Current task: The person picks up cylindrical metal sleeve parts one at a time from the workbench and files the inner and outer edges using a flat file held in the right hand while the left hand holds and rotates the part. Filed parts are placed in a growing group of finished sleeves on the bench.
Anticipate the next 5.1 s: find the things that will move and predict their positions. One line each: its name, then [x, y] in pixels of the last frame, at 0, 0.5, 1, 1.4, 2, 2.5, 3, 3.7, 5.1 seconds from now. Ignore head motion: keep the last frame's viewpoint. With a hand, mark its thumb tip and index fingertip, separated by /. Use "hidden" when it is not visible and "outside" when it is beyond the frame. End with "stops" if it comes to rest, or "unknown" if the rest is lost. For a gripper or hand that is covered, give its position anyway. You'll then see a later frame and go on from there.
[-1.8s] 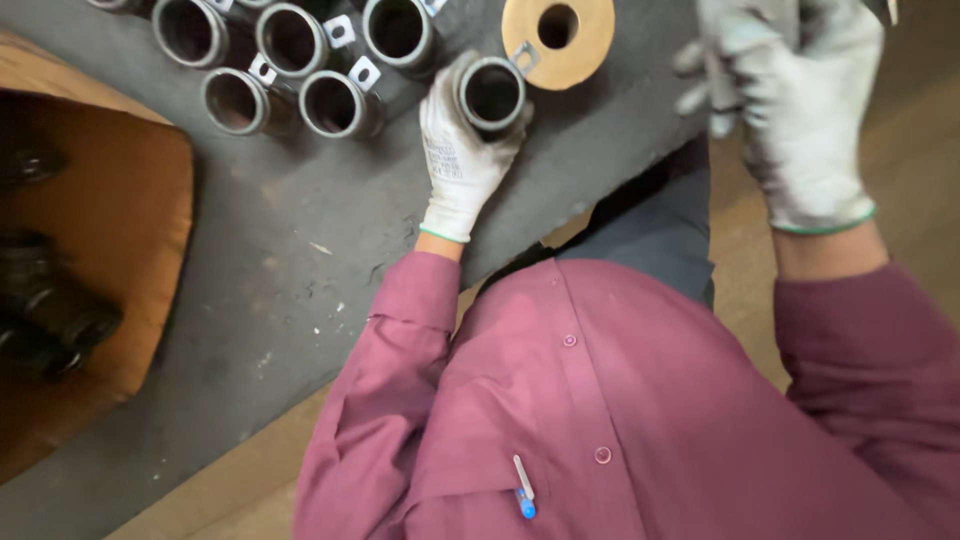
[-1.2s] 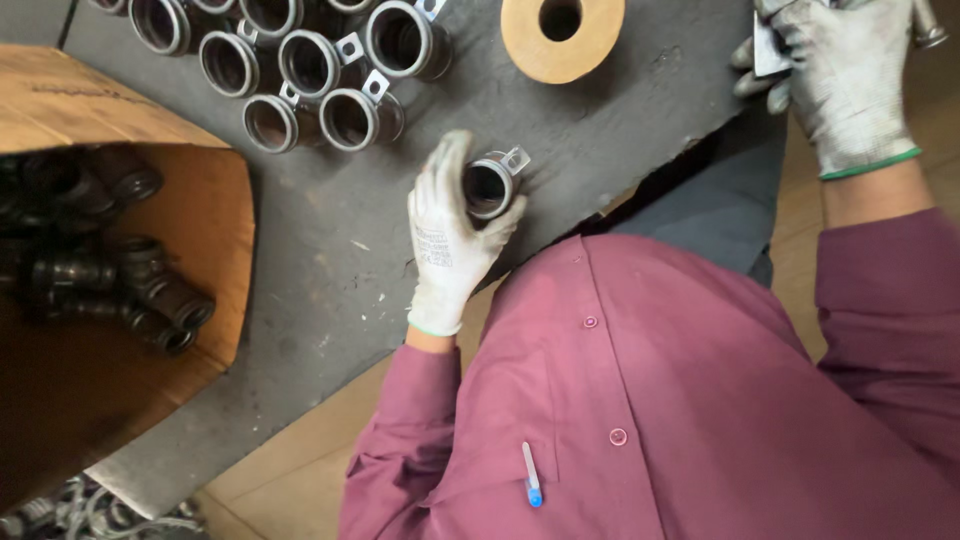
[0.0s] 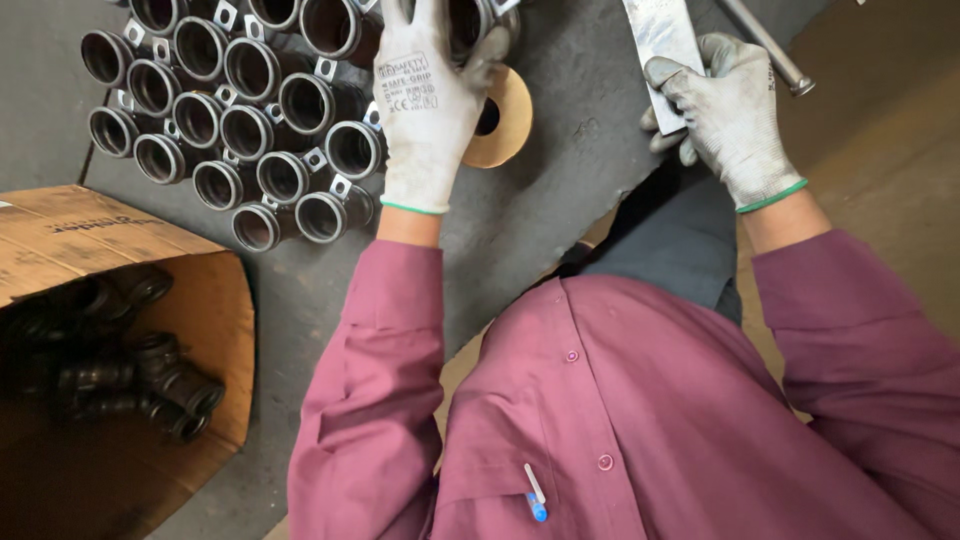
flat metal file: [663, 45] [664, 40] [666, 33] [660, 26] [715, 42] [665, 15] [689, 80] [679, 60] [539, 270]
tan ring-shaped support block: [492, 117] [492, 117] [496, 101] [516, 156] [499, 212] [529, 210] stops
metal sleeve with tab: [468, 21] [475, 22] [488, 37] [488, 37] [488, 37] [488, 37] hidden hidden hidden
metal sleeve with tab: hidden hidden hidden hidden hidden hidden [267, 375] [339, 353] [502, 266]
left hand: [499, 39]/outside [495, 39]/[464, 46] [546, 122]/[434, 40] [539, 204]/[458, 128] [477, 292]/[402, 253] unknown
right hand: [656, 61]/[662, 73] [653, 60]/[662, 73] [659, 60]/[670, 73] [654, 56]/[662, 69] [703, 15]/[690, 30] [653, 44]/[669, 23] [662, 45]/[670, 55] [687, 88]/[688, 83] [581, 304]/[561, 273]

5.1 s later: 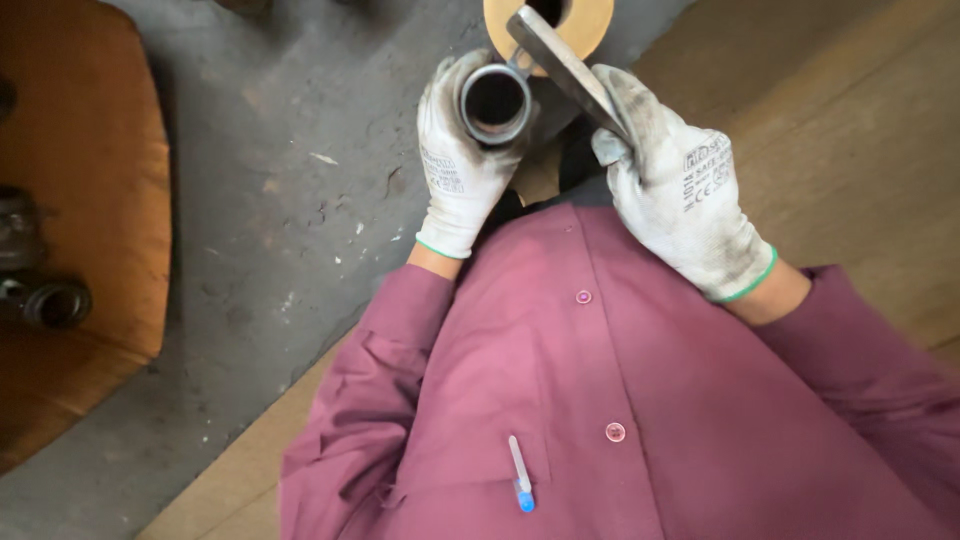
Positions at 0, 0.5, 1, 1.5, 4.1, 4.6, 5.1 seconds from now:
flat metal file: [570, 75] [569, 99] [558, 89] [563, 102] outside hidden hidden
metal sleeve with tab: [495, 104] [513, 108] [511, 108] [513, 116] hidden hidden hidden
left hand: [531, 109]/[483, 59] [539, 123]/[498, 71] [535, 129]/[490, 68] [537, 130]/[493, 76] outside unknown
right hand: [623, 135]/[609, 71] [617, 163]/[602, 98] [598, 142]/[597, 93] [596, 145]/[602, 93] outside unknown

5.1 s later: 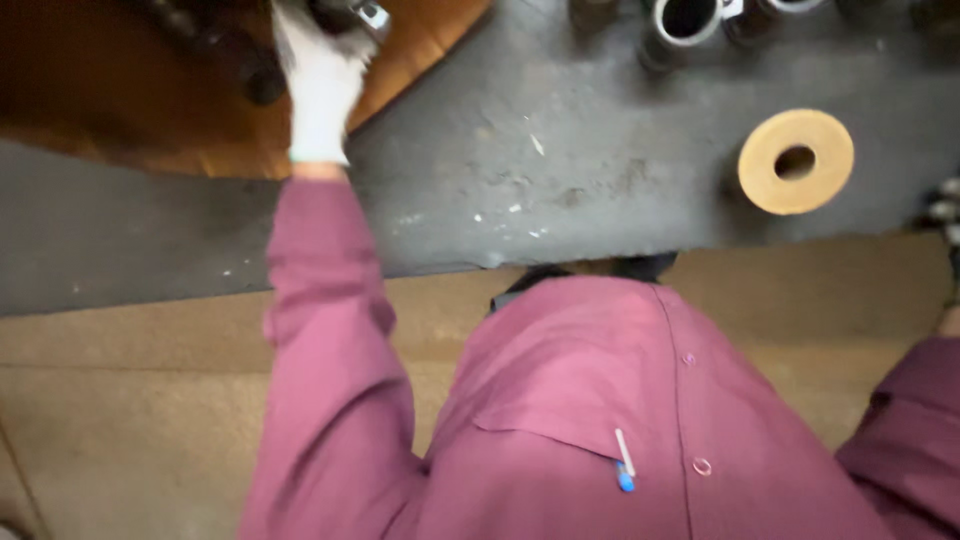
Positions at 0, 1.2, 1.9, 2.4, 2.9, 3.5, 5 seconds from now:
flat metal file: hidden [926, 245] [785, 234] [760, 235] [764, 224] [769, 225] [919, 200]
metal sleeve with tab: [342, 18] [660, 171] [685, 207] [682, 208] [683, 208] [684, 207] [713, 182]
left hand: [386, 21]/outside [692, 199]/[670, 142] [712, 232]/[698, 175] [712, 233]/[692, 178] [709, 228]/[690, 175] [701, 231]/[689, 176] [756, 207]/[734, 129]
right hand: outside/[945, 171] [907, 263]/[911, 241] [783, 285]/[804, 245] [764, 283]/[792, 246] [769, 275]/[798, 240] [770, 273]/[800, 234] outside/[938, 166]

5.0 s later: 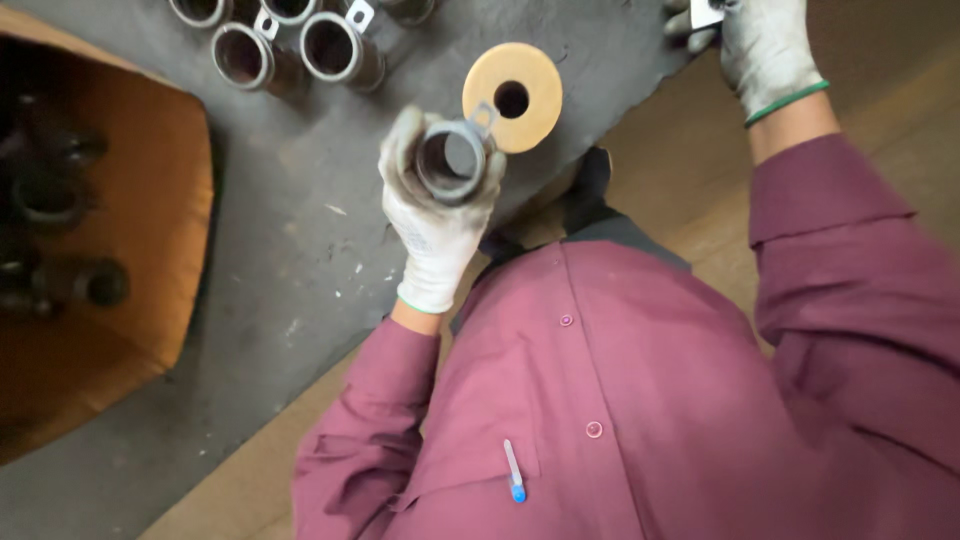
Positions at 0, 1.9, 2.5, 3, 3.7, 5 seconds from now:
flat metal file: [706, 12] outside outside outside [585, 136] [530, 133]
metal sleeve with tab: hidden hidden [374, 175] [399, 175] [488, 166] [505, 156]
left hand: [506, 152]/[428, 108] [5, 193]/outside [414, 173]/[343, 162] [436, 190]/[390, 144] [523, 173]/[471, 131] [523, 171]/[478, 121]
right hand: outside outside outside outside [613, 187]/[604, 138] [573, 175]/[555, 129]

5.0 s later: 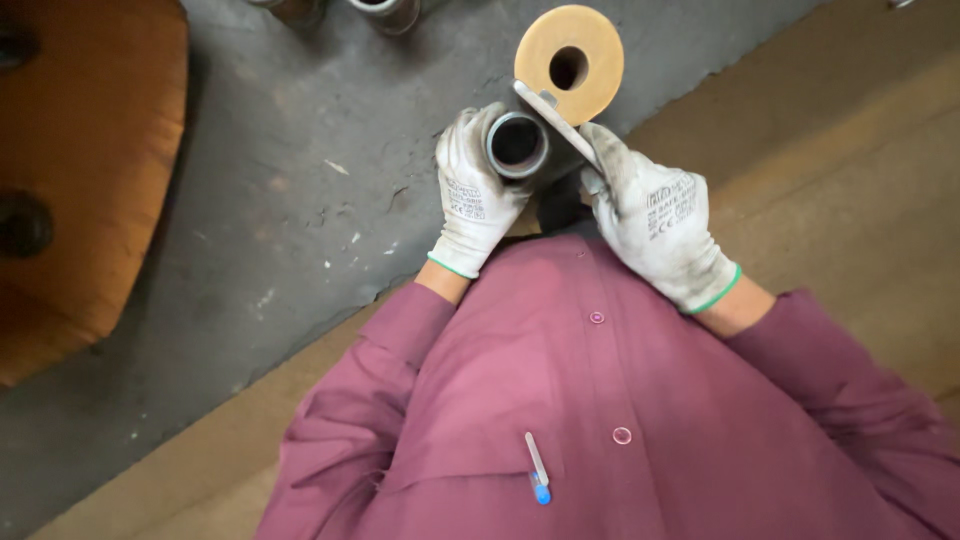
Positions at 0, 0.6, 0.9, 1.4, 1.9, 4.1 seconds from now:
flat metal file: [561, 127] [576, 123] [569, 112] [577, 115] [587, 105] outside
left hand: [531, 162]/[498, 105] [537, 166]/[501, 103] [540, 169]/[503, 108] [540, 167]/[504, 105] [535, 166]/[498, 108] [213, 180]/[207, 167]
right hand: [597, 176]/[590, 128] [605, 176]/[598, 126] [607, 165]/[603, 119] [615, 160]/[604, 121] [618, 148]/[614, 115] outside

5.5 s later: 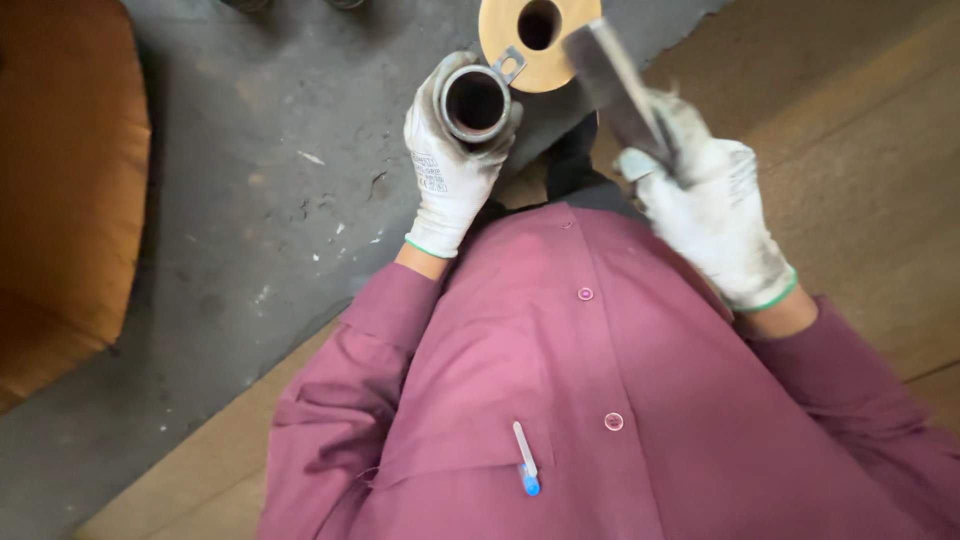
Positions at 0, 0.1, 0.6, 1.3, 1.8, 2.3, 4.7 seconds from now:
flat metal file: [618, 93] [588, 105] [541, 80] [543, 68] [594, 82] [578, 60] outside
metal sleeve with tab: [474, 104] [473, 105] [488, 107] [501, 97] [514, 84] [517, 83] outside
left hand: [518, 111]/[457, 59] [521, 111]/[462, 62] [534, 107]/[477, 58] [534, 112]/[484, 52] [535, 103]/[482, 49] [535, 95]/[484, 42] unknown
right hand: [639, 160]/[633, 100] [623, 162]/[603, 102] [585, 143]/[579, 82] [585, 127]/[580, 64] [605, 115]/[606, 59] [603, 112]/[594, 36] outside

